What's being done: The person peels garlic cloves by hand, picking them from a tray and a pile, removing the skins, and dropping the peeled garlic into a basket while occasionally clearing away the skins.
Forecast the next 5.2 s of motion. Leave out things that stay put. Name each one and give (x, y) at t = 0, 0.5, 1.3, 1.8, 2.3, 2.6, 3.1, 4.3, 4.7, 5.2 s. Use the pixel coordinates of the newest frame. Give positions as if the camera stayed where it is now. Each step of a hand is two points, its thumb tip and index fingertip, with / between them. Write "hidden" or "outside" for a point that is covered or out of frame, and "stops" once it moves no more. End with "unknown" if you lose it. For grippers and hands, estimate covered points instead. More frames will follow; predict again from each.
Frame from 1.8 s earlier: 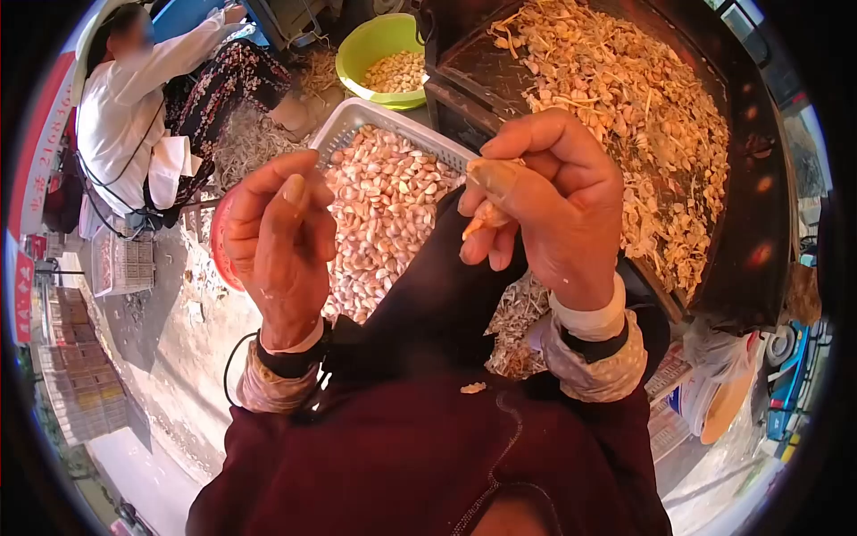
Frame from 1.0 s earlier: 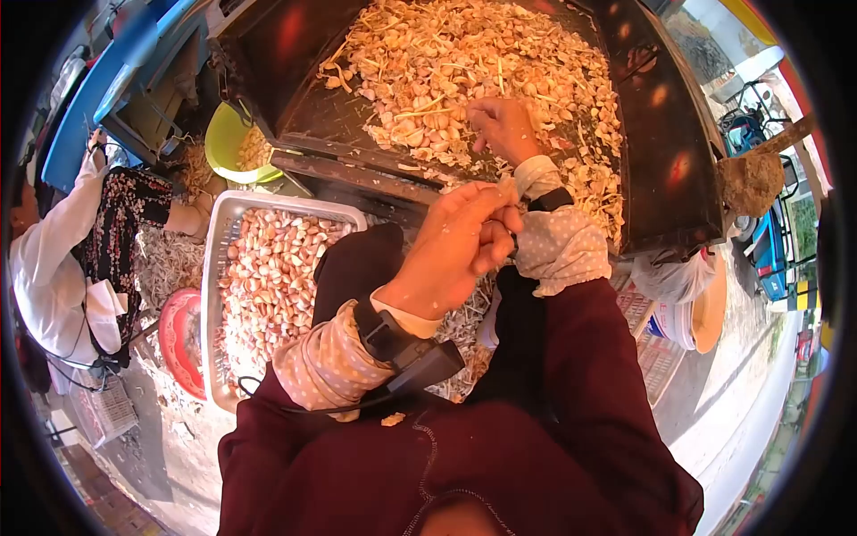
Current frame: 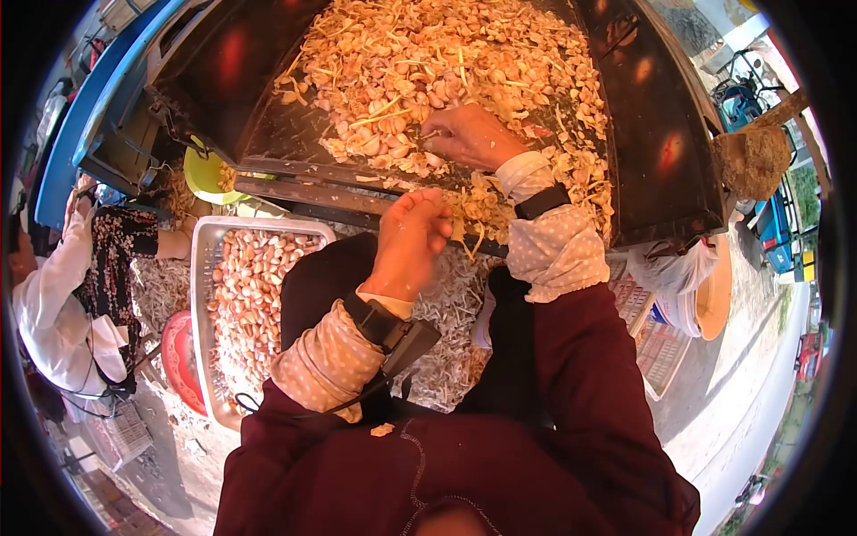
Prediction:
small garlic clove: hidden (450, 138) hidden hidden (435, 246) (429, 244) hidden hidden (416, 265) (372, 207)
small garlic clove: hidden hidden hidden hidden hidden (386, 132) (425, 150) hidden hidden (376, 186)
left hand: (435, 197)/(437, 195) (436, 183)/(439, 167) (447, 192)/(452, 183) (455, 192)/(466, 193) (428, 194)/(457, 210) (428, 198)/(451, 210) (413, 176)/(418, 155) (572, 533)/(588, 509) (396, 184)/(447, 189) (362, 158)/(386, 169)
right hand: (434, 147)/(437, 139) (456, 137)/(444, 135) (694, 522)/outside (706, 512)/(682, 533) (449, 154)/(441, 142) (402, 144)/(400, 140) (430, 159)/(416, 141) (633, 485)/(628, 508) (458, 212)/(453, 194) (430, 120)/(427, 119)

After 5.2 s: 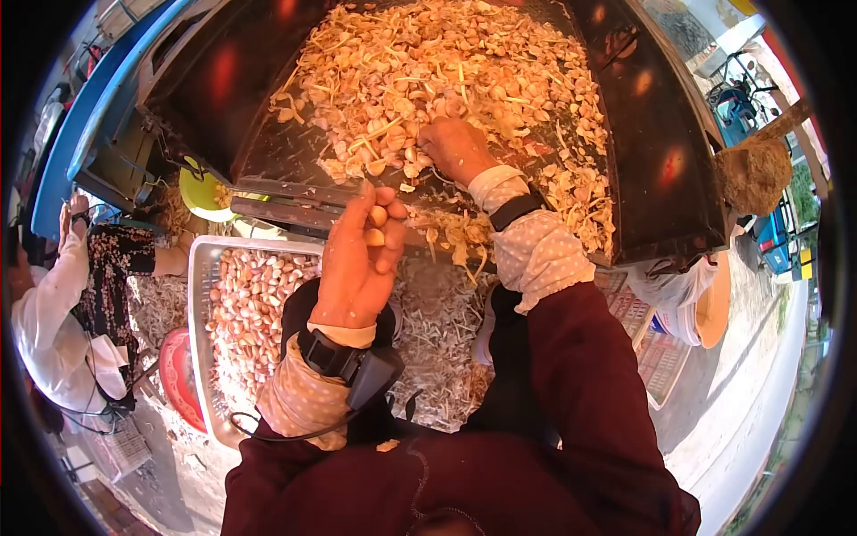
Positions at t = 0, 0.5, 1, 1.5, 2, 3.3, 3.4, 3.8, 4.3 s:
small garlic clove: (375, 237) (400, 236) (384, 245) (376, 251) hidden hidden hidden (417, 283) (403, 277)
small garlic clove: (379, 214) (384, 218) (389, 222) (379, 231) (386, 237) hidden hidden hidden (409, 263)
small garlic clove: hidden (424, 164) (402, 201) (387, 218) (393, 224) hidden hidden hidden hidden
left hand: (363, 186)/(388, 197) (399, 188)/(415, 193) (385, 193)/(396, 202) (375, 200)/(388, 194) (389, 201)/(400, 200) (427, 217)/(433, 210) (427, 214)/(436, 212) (411, 215)/(444, 224) (404, 222)/(426, 232)
right hand: (430, 140)/(427, 138) (443, 173)/(439, 168) (432, 158)/(437, 158) (462, 155)/(465, 153) (428, 160)/(426, 149) outside outside (438, 256)/(427, 244) (401, 167)/(405, 162)

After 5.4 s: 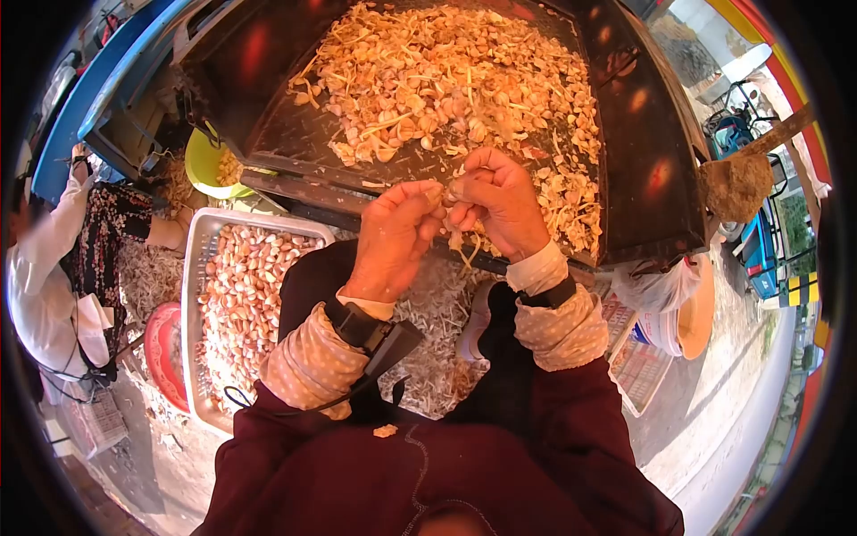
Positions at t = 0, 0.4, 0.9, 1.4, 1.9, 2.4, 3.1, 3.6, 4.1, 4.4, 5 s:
small garlic clove: (409, 243) (410, 240) (402, 234) (381, 255) (352, 283) (315, 322) hidden hidden hidden hidden hidden
pale garlic clove: (449, 196) (424, 217) hidden hidden hidden hidden hidden hidden hidden hidden hidden
white garlic clove: hidden hidden (430, 150) (433, 175) hidden hidden hidden hidden hidden hidden hidden
plump white garlic clove: hidden hidden hidden hidden hidden hidden hidden (395, 198) (444, 190) (454, 204) (434, 195)
left hand: (425, 188)/(436, 185) (412, 183)/(439, 198) (406, 184)/(421, 178) (421, 196)/(428, 171) (530, 474)/(554, 474) (275, 255)/(323, 249) (224, 305)/(217, 295) (395, 199)/(399, 181) (429, 186)/(446, 194) (435, 197)/(450, 199) (417, 196)/(426, 178)
right hand: (459, 186)/(464, 174) (441, 132)/(441, 131) (431, 151)/(428, 140) (444, 185)/(435, 171) (617, 453)/(614, 460) (340, 299)/(318, 270) (391, 162)/(392, 149) (389, 204)/(368, 160) (439, 208)/(437, 183) (442, 221)/(444, 203) (453, 184)/(433, 182)

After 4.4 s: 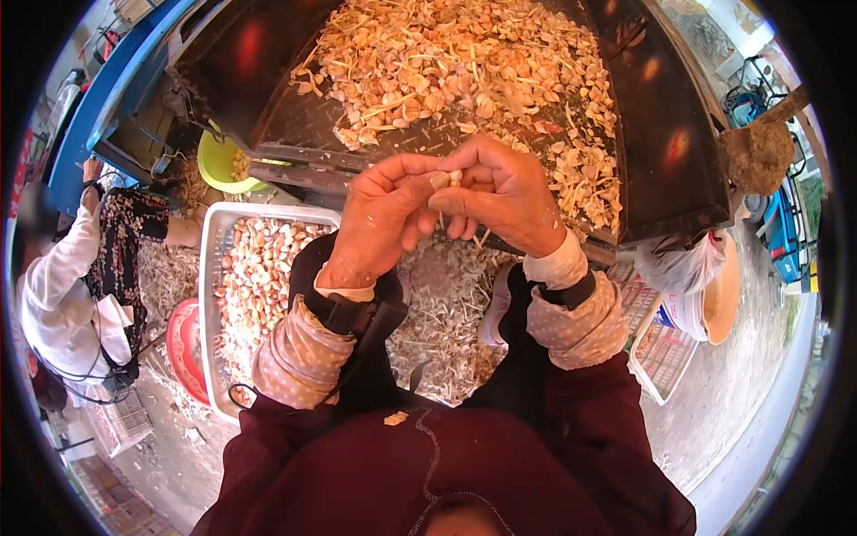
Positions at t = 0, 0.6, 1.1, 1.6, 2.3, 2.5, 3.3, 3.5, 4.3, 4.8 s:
plump white garlic clove: (453, 177) (431, 168) (446, 202) (336, 238) (239, 275) (221, 282) hidden hidden hidden hidden
small garlic bulb: hidden hidden hidden hidden hidden hidden hidden (403, 115) (421, 190) (411, 178)
left hand: (432, 171)/(449, 172) (413, 170)/(422, 151) (436, 224)/(422, 177) (515, 459)/(550, 459) (300, 287)/(285, 271) (224, 277)/(229, 270) (248, 243)/(256, 230) (327, 194)/(335, 172) (426, 178)/(420, 162) (413, 175)/(425, 160)
right hand: (440, 194)/(442, 177) (449, 154)/(429, 154) (471, 203)/(445, 185) (574, 412)/(565, 382) (285, 287)/(297, 276) (222, 267)/(234, 269) (412, 116)/(414, 95) (405, 130)/(398, 94) (437, 183)/(423, 178) (430, 184)/(423, 176)

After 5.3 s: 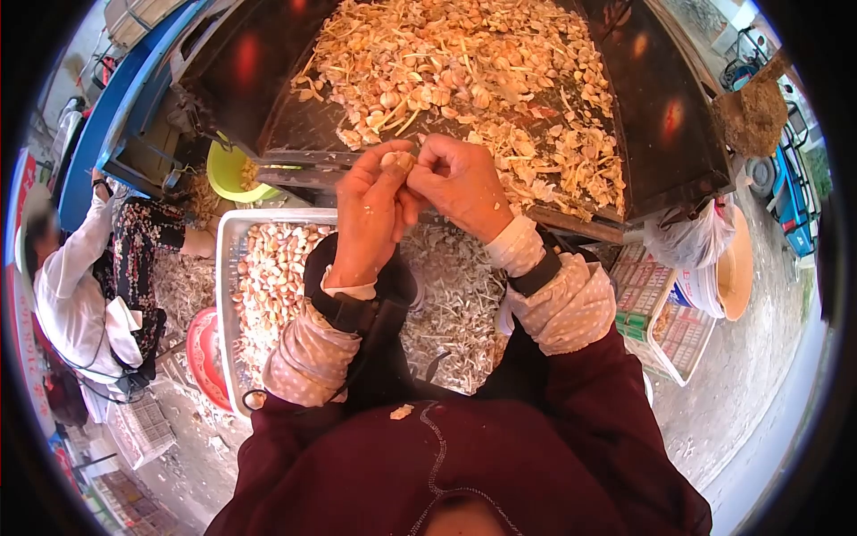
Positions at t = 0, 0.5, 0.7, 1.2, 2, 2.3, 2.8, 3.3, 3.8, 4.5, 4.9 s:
small garlic bulb: (398, 162) (392, 161) (389, 162) (394, 163) (394, 170) (390, 174) (397, 167) (393, 172) (394, 175) (394, 180) (398, 173)
left hand: (398, 160)/(410, 149) (392, 154)/(410, 155) (387, 158)/(404, 165) (388, 154)/(406, 174) (384, 155)/(406, 181) (382, 158)/(399, 178) (387, 157)/(404, 179) (384, 164)/(396, 176) (379, 163)/(393, 179) (382, 171)/(391, 173) (374, 163)/(393, 153)
right hand: (414, 168)/(426, 178) (409, 162)/(414, 162) (401, 167)/(404, 162) (401, 166)/(403, 169) (403, 165)/(394, 163) (400, 172)/(401, 172) (405, 166)/(395, 166) (400, 165)/(401, 167) (404, 161)/(399, 166) (398, 158)/(378, 163) (403, 152)/(383, 158)

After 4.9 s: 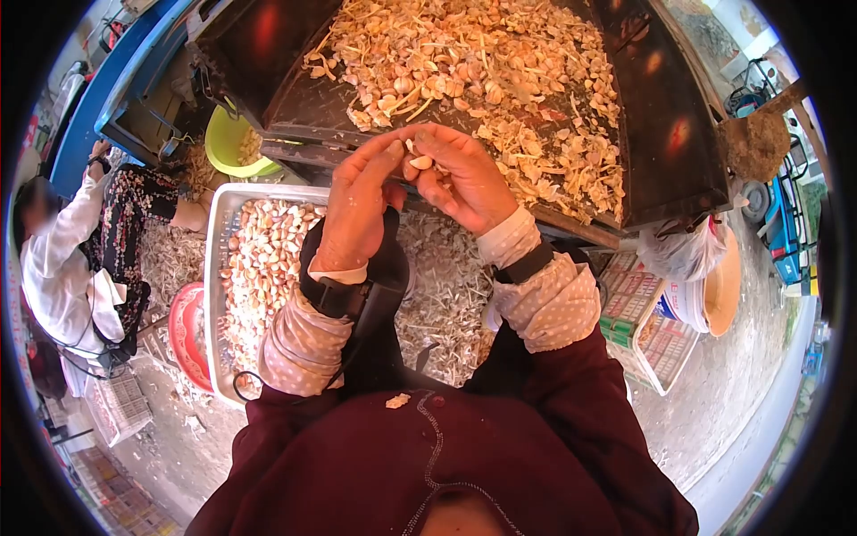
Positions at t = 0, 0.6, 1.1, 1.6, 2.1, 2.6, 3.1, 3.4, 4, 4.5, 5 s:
small garlic bulb: (416, 155) hidden hidden hidden (190, 428) (221, 287) (218, 306) hidden hidden hidden hidden
pinkish garlic clove: hidden (433, 128) (433, 128) (433, 128) (433, 128) (433, 128) (433, 128) (433, 128) (433, 128) (464, 134) (502, 142)
left hand: (393, 143)/(412, 135) (453, 444)/(442, 444) (290, 494)/(361, 473) (275, 523)/(299, 515) (193, 423)/(207, 392) (195, 296)/(214, 276) (197, 295)/(218, 280) (216, 296)/(239, 284) (258, 306)/(252, 288) (347, 141)/(366, 136) (500, 153)/(509, 133)
right hand: (426, 134)/(403, 138) (425, 446)/(460, 412) outside outside (176, 405)/(163, 387) (206, 257)/(201, 265) (197, 288)/(193, 279) (194, 314)/(199, 298) (444, 234)/(439, 227) (436, 124)/(440, 125) (536, 136)/(510, 121)

